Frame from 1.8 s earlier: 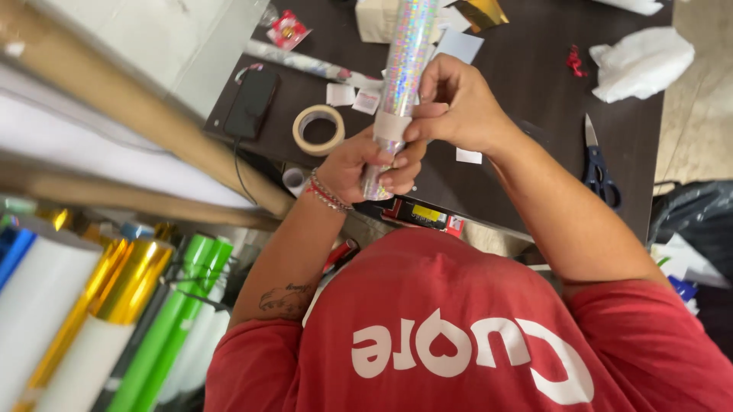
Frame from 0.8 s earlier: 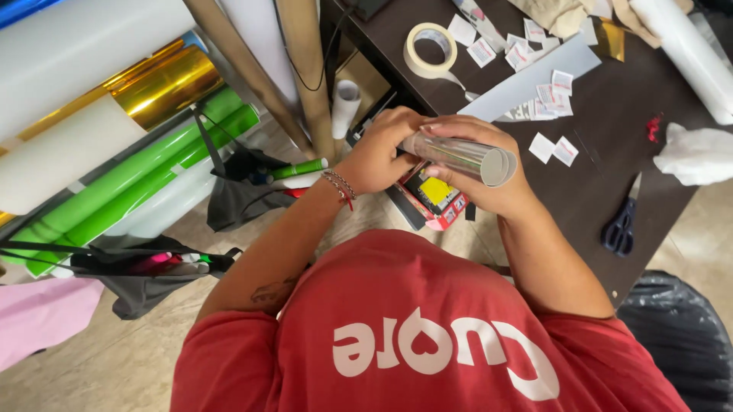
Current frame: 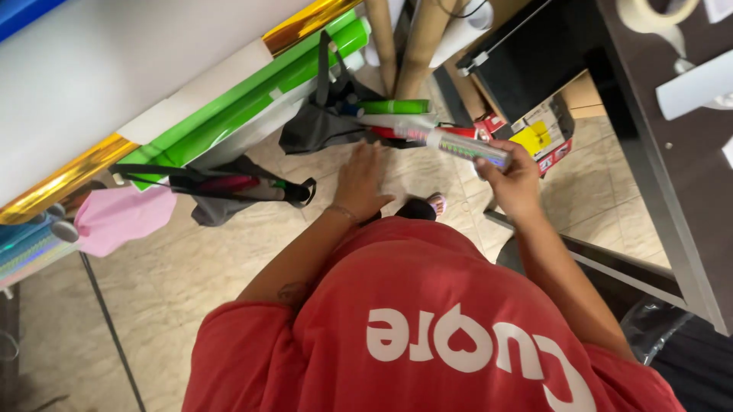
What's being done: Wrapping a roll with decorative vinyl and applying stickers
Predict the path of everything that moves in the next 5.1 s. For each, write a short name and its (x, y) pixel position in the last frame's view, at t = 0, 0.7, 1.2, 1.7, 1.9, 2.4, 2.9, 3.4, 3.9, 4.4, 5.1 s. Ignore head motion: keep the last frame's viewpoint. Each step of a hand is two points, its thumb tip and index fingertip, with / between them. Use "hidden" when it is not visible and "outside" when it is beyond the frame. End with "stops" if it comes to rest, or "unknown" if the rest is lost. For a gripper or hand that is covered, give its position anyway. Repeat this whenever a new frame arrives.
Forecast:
long gold vinyl strip: (699, 86) (699, 86) (699, 86) (699, 86) (699, 86) outside outside outside outside outside outside
left hand: (393, 199)/(381, 151) (324, 262)/(316, 244) unknown
right hand: (477, 162)/(488, 144) (357, 125)/(356, 105) (337, 125)/(335, 121) (414, 110)/(404, 98) (587, 118)/(660, 96) outside outside outside outside outside outside

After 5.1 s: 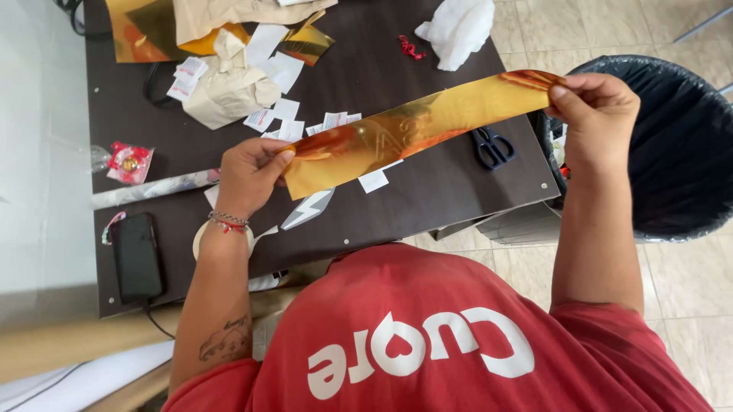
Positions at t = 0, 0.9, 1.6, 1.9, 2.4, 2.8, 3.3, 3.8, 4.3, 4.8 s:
long gold vinyl strip: (418, 124) (423, 127) (409, 145) (384, 181) (364, 200) (378, 187) (387, 182) (382, 188) stops
small gold vinyl piece: (307, 46) (307, 46) (307, 46) (307, 46) (307, 46) (319, 52) (318, 186) (309, 196) hidden hidden
large gold vinyl sheet: (147, 30) (147, 30) (147, 30) (147, 30) (147, 30) (147, 30) (147, 30) (188, 28) (324, 61) (343, 91)
tan bag with bird print: (235, 16) (235, 16) (235, 16) (235, 16) (235, 16) (235, 16) (235, 16) outside outside (343, 35)
left hand: (291, 152)/(290, 148) (291, 155)/(293, 151) (291, 165)/(293, 160) (285, 194)/(291, 186) (290, 222)/(301, 207) (302, 210)/(302, 195) (309, 185)/(290, 170) (302, 200)/(292, 185) (324, 90)/(330, 93) (326, 154)/(313, 144)
right hand: (552, 85)/(563, 83) (546, 96)/(563, 93) (530, 114)/(539, 113) (491, 118)/(502, 99) (306, 61)/(322, 28) (331, 68)/(327, 40) (322, 95)/(309, 77) (345, 40)/(341, 46) (371, 123)/(367, 123) (504, 165)/(504, 142)

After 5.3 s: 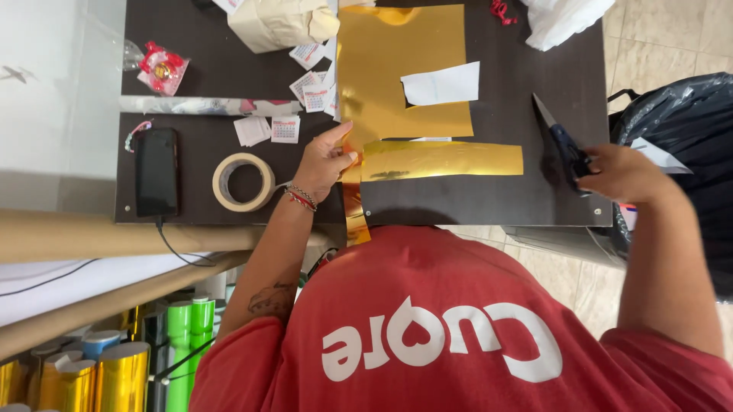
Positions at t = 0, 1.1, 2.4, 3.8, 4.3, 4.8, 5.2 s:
long gold vinyl strip: (429, 160) (429, 160) (425, 162) (407, 156) (399, 164) (431, 126) (432, 143)
large gold vinyl sheet: (401, 71) (367, 80) (403, 74) stops
dark blue scissors: (564, 147) (401, 165) (507, 133) stops
narrow gold vinyl offcut: hidden hidden (325, 198) (308, 186) (351, 187) (321, 104) (321, 180)
left hand: (354, 155)/(350, 125) (349, 174)/(339, 127) (351, 173)/(348, 141) (342, 159)/(340, 146) (377, 146)/(375, 127) (403, 119)/(389, 64) (397, 140)/(382, 127)
right hand: (586, 183)/(580, 154) (420, 185)/(420, 179) (415, 185)/(425, 153) (421, 156)/(416, 139) (412, 172)/(413, 164) (442, 150)/(460, 139) (444, 164)/(444, 133)

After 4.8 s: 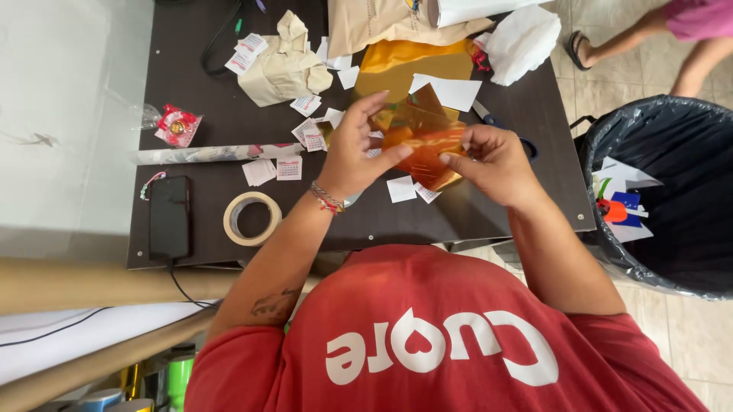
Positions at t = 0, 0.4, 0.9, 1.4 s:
long gold vinyl strip: (424, 147) (427, 159) (417, 175) (420, 177)
narrow gold vinyl offcut: (328, 133) (333, 198) (330, 199) (327, 140)
left hand: (400, 138)/(383, 95) (397, 155)/(383, 146) (389, 160)/(366, 169) (412, 160)/(405, 125)
right hand: (437, 163)/(451, 152) (441, 170)/(438, 144) (438, 176)/(430, 129) (422, 172)/(419, 162)

